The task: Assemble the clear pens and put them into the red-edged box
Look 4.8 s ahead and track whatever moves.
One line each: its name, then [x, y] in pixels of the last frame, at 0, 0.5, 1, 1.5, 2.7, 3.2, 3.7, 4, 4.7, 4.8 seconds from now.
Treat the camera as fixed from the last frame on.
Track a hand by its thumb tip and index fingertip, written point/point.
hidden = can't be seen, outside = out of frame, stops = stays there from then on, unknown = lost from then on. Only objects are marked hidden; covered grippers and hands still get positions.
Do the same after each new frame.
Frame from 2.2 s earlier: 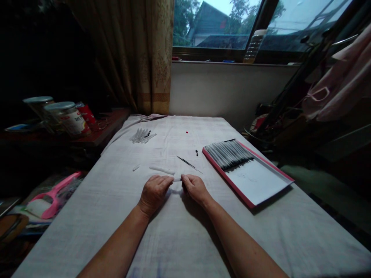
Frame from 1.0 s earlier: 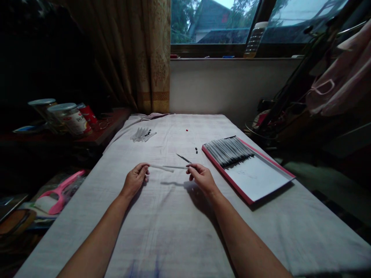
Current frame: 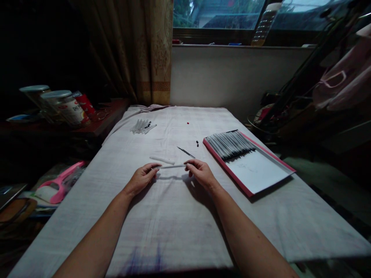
clear pen: [172, 166] [173, 169] [171, 168] [236, 136] hidden hidden hidden hidden hidden hidden
clear pen barrel: [162, 160] [162, 160] [162, 160] [162, 160] [164, 161] [160, 152] [160, 158] [159, 158] [163, 159] [163, 158]
left hand: [161, 169]/[162, 166] [164, 172]/[165, 171] [163, 169]/[164, 169] [161, 166]/[161, 163] [154, 156]/[154, 153] [154, 156]/[155, 155] [152, 161]/[156, 159] [152, 162]/[155, 159] [157, 164]/[159, 162] [157, 164]/[158, 162]
right hand: [186, 165]/[184, 165] [183, 166]/[183, 167] [181, 169]/[180, 169] [238, 138]/[237, 138] [196, 157]/[197, 158] [198, 155]/[198, 158] [199, 160]/[196, 161] [198, 161]/[195, 162] [197, 144]/[193, 141] [200, 146]/[195, 145]

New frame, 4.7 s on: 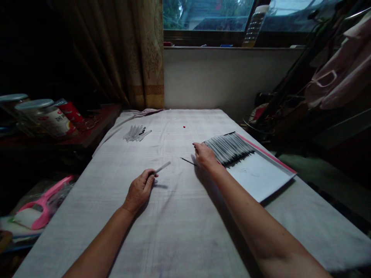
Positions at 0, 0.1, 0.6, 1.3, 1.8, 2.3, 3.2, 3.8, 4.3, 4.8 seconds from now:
clear pen barrel: [160, 169] [160, 168] [163, 171] [169, 175] [170, 175] [170, 177] [171, 176] [171, 178] [171, 174] [175, 172]
small black pen end plug: [192, 156] [192, 157] [189, 162] [181, 172] [181, 172] [181, 174] [182, 174] hidden hidden hidden
left hand: [154, 176]/[156, 173] [154, 176]/[155, 173] [155, 178]/[157, 175] [159, 182]/[160, 177] [159, 182]/[161, 177] [160, 183]/[161, 178] [159, 183]/[161, 178] [159, 184]/[161, 179] [161, 175]/[162, 168] [140, 140]/[139, 138]
right hand: [195, 150]/[191, 147] [198, 152]/[193, 150] [189, 161]/[187, 159] [182, 172]/[180, 170] [182, 174]/[179, 172] [181, 177]/[179, 175] [182, 177]/[180, 176] [183, 175]/[182, 183] [184, 174]/[180, 174] [186, 173]/[183, 174]

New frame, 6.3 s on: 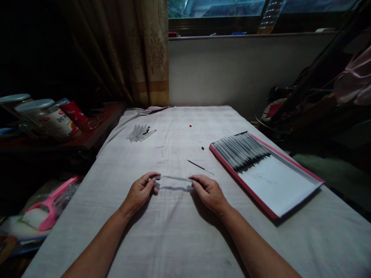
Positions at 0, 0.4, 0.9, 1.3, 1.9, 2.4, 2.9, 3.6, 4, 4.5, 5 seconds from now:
clear pen barrel: [178, 178] [175, 180] [178, 188] [176, 186] [250, 136] [247, 140] hidden hidden hidden hidden hidden
clear pen cap: [157, 179] [157, 179] [166, 189] [166, 186] [242, 131] hidden hidden hidden hidden hidden hidden
clear pen part: hidden hidden hidden hidden hidden hidden hidden hidden [137, 141] [124, 142] [144, 162]
left hand: [157, 179]/[159, 175] [159, 181]/[161, 176] [165, 189]/[168, 186] [165, 188]/[168, 186] [162, 179]/[161, 171] [160, 175]/[160, 171] [141, 143]/[141, 139] [131, 142]/[134, 138] [138, 142]/[137, 141] [126, 141]/[124, 137] [148, 163]/[147, 156]
right hand: [194, 182]/[187, 179] [192, 184]/[186, 181] [189, 190]/[184, 189] [188, 189]/[182, 190] [256, 141]/[254, 139] [249, 144]/[249, 142] [210, 174]/[205, 172] [205, 178]/[200, 177] [206, 177]/[202, 175] [209, 172]/[208, 164] [207, 170]/[206, 169]

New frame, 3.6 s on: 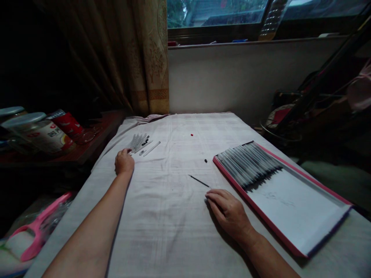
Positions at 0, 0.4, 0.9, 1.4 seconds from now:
clear pen part: hidden [135, 153] [121, 155] [141, 180]
left hand: [128, 154]/[132, 150] [136, 154]/[136, 152] [124, 154]/[121, 149] [145, 181]/[145, 173]
right hand: [210, 199]/[204, 197] [211, 198]/[206, 195] [214, 190]/[213, 181] [211, 188]/[210, 186]

